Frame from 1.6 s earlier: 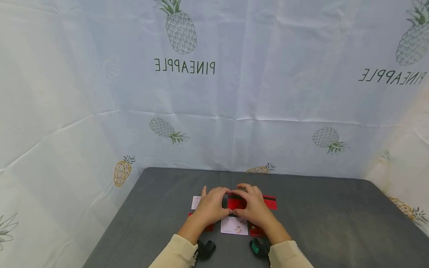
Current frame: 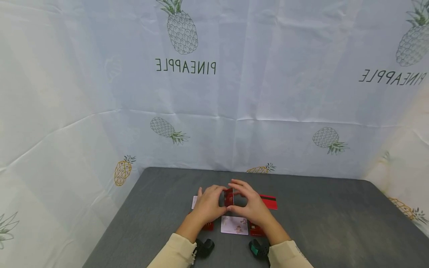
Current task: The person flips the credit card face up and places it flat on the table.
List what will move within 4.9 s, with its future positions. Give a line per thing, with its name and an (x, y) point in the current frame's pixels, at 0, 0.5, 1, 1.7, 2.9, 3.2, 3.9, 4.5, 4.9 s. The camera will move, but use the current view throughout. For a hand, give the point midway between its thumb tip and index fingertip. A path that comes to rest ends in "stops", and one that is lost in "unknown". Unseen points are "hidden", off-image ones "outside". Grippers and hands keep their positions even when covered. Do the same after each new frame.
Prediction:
red VIP card: (229, 197) (231, 197) (232, 201) (233, 204) (236, 207) stops
pink card with red striped back: (268, 203) (268, 203) (268, 203) (268, 203) (265, 201) (265, 202) (255, 204) (249, 207) (253, 210)
right hand: (228, 198) (237, 198) (238, 203) (239, 207) (264, 202) (272, 208) (262, 208) (254, 210) (247, 212)

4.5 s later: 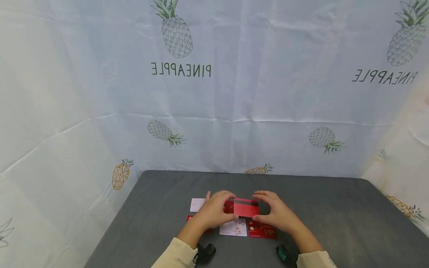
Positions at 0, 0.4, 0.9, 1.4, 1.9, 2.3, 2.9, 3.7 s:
pink card with red striped back: (246, 208) (250, 211) (250, 207) (243, 206) (241, 206) (244, 204) (254, 204) (259, 210)
left hand: (238, 210) (243, 214) (242, 210) (242, 210) (240, 209) (237, 207) (245, 206) (251, 213)
right hand: (252, 211) (245, 213) (245, 209) (241, 209) (242, 207) (252, 208) (263, 207) (267, 214)

